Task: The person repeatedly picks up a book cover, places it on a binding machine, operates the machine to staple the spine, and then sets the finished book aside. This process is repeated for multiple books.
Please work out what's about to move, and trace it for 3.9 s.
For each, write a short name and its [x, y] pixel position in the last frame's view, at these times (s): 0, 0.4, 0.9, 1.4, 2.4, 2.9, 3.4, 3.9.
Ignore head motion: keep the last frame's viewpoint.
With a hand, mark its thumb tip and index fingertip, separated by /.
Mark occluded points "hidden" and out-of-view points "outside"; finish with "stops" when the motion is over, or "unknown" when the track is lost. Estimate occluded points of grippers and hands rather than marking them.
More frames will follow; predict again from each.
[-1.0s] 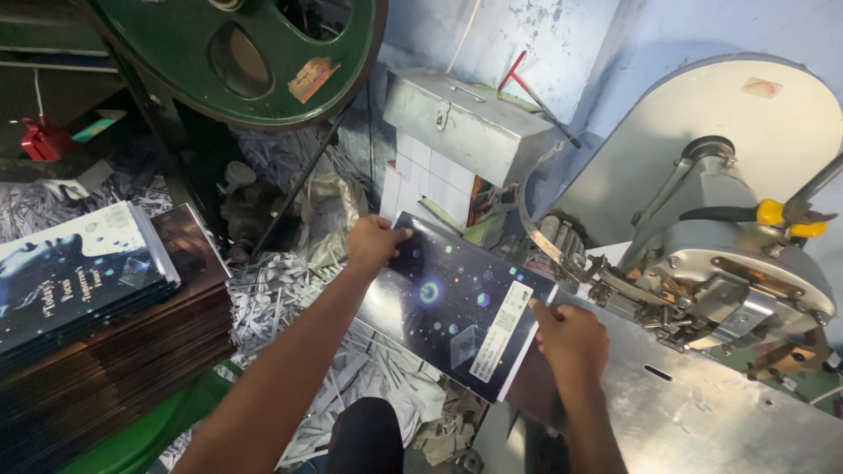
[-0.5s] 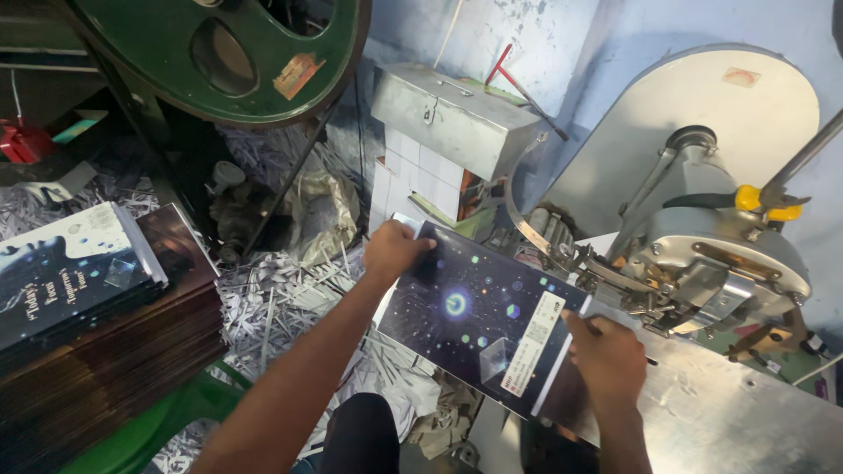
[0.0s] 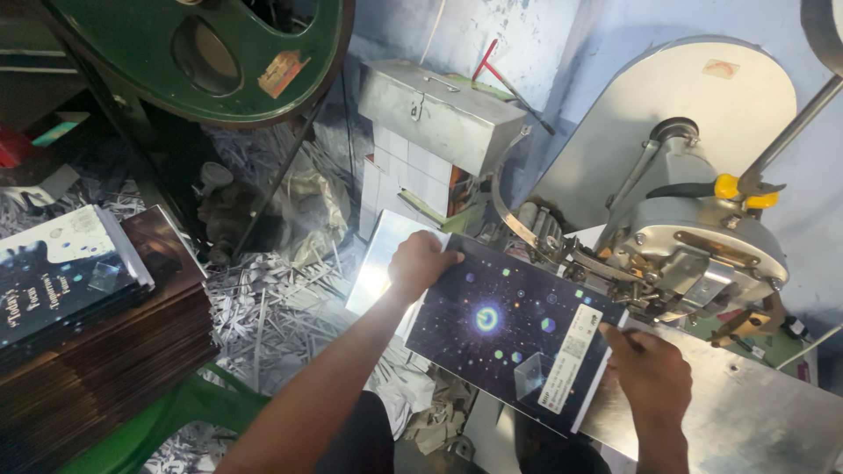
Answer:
book with dark purple space-patterned cover: [515, 333] [540, 345] [554, 352] [560, 357] [591, 372] [609, 381] [611, 384] [621, 393]
left hand: [460, 258]/[438, 256] [486, 267]/[460, 262] [499, 274]/[475, 269] [505, 278]/[479, 272] [518, 310]/[533, 283] [536, 318]/[550, 289] [538, 322]/[551, 292] [547, 328]/[562, 299]
right hand: [604, 330]/[612, 344] [636, 343]/[645, 358] [649, 359]/[670, 319] [658, 366]/[672, 324] [694, 378]/[715, 343] [713, 390]/[735, 350] [716, 389]/[737, 353] [680, 374]/[718, 345]

